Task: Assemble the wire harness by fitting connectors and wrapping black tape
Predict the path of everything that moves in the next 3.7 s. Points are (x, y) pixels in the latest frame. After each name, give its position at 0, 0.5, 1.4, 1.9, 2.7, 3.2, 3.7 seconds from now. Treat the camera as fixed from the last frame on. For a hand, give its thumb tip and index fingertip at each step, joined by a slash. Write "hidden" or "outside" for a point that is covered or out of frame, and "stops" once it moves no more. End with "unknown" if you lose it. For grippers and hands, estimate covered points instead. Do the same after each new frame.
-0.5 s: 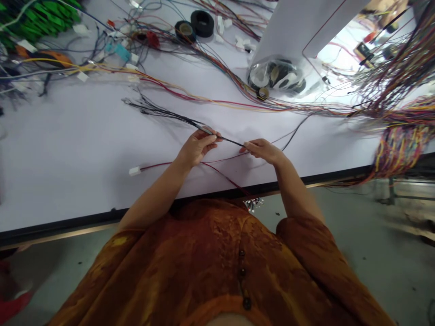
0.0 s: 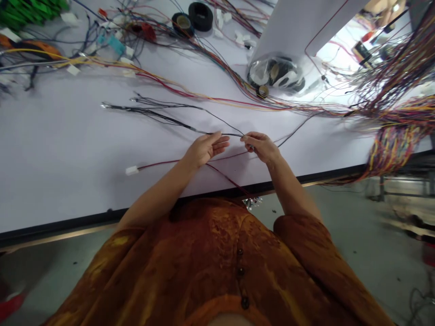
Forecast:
black wire bundle: (187, 126) (187, 132) (193, 137) (163, 146) (169, 136) (172, 140) (197, 139)
left hand: (221, 131)/(221, 135) (219, 140)/(224, 136) (103, 120)/(105, 118) (94, 139)/(101, 137) (112, 150)/(107, 139) (94, 137)/(99, 144) (116, 158)/(118, 163)
right hand: (241, 137)/(243, 140) (246, 129)/(250, 136) (259, 122)/(259, 138) (177, 149)/(177, 149) (181, 141)/(184, 147) (185, 147)/(188, 147) (203, 121)/(207, 135)

